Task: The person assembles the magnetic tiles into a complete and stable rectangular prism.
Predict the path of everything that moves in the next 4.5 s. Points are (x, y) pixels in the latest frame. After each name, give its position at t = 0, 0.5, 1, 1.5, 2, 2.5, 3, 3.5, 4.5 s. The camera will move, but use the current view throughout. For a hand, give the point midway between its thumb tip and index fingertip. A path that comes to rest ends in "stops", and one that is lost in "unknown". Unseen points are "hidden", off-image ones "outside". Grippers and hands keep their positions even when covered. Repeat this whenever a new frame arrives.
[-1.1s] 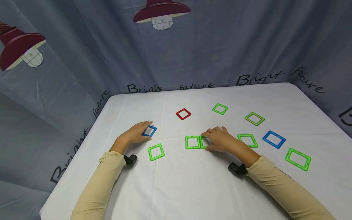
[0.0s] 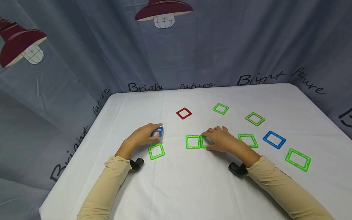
green square magnetic tile: (193, 142) (193, 142) (193, 142) (193, 146) (188, 157) (186, 160) stops
green square magnetic tile: (208, 142) (208, 142) (208, 142) (208, 145) (204, 156) stops
blue square magnetic tile: (157, 133) (178, 137) (185, 139) (185, 143) (178, 154) (178, 157) stops
green square magnetic tile: (157, 151) (157, 151) (157, 151) (157, 151) (157, 151) (157, 151) (157, 151) (156, 152) (186, 143)
left hand: (166, 132) (187, 136) (192, 137) (192, 142) (186, 153) (184, 155) (185, 156) stops
right hand: (209, 142) (209, 142) (209, 142) (208, 145) (203, 157) (171, 139) (163, 149) (164, 150) (195, 141)

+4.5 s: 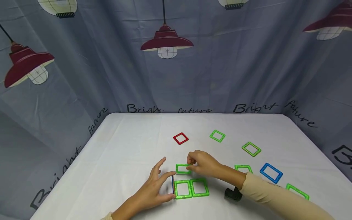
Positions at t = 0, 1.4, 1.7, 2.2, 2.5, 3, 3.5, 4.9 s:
red square magnetic tile: (180, 139) (180, 139) (180, 139) (180, 139) (180, 138) (183, 139) (188, 147) (193, 158)
right hand: (193, 167) (191, 174) (190, 175) (186, 146) (181, 139) (185, 139) (189, 148) (194, 160)

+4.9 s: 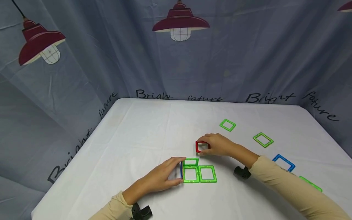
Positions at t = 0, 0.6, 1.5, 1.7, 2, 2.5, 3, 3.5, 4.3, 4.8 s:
red square magnetic tile: (203, 147) (197, 151) (191, 167) stops
green square magnetic tile: (228, 125) (228, 125) (228, 125) (228, 125) (228, 125) (228, 125) (227, 125) (222, 130) (209, 149) (205, 159)
right hand: (203, 149) (197, 150) (189, 164) (190, 164) (190, 164) (202, 143) (229, 121) (232, 129) (217, 146) (212, 157)

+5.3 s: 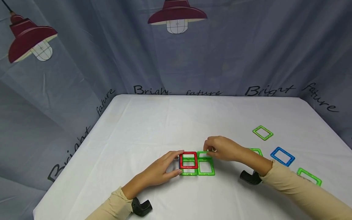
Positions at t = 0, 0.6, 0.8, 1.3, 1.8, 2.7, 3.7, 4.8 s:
green square magnetic tile: (255, 155) (255, 155) (255, 155) (255, 155) (254, 156) (230, 150) (207, 161) (206, 160)
right hand: (211, 154) (211, 155) (213, 155) (238, 153) (254, 159) (229, 152) (207, 163) (206, 162)

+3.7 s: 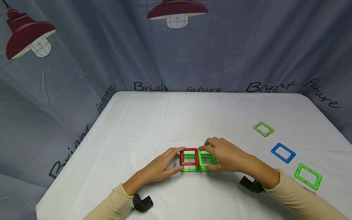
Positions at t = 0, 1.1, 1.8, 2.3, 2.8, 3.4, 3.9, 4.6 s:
green dark-backed magnetic tile: (263, 129) (263, 129) (263, 129) (263, 129) (259, 130) (250, 137) (233, 155) (221, 159)
right hand: (208, 159) (206, 158) (236, 134) (261, 124) (260, 127) (250, 137) (231, 154) (220, 156)

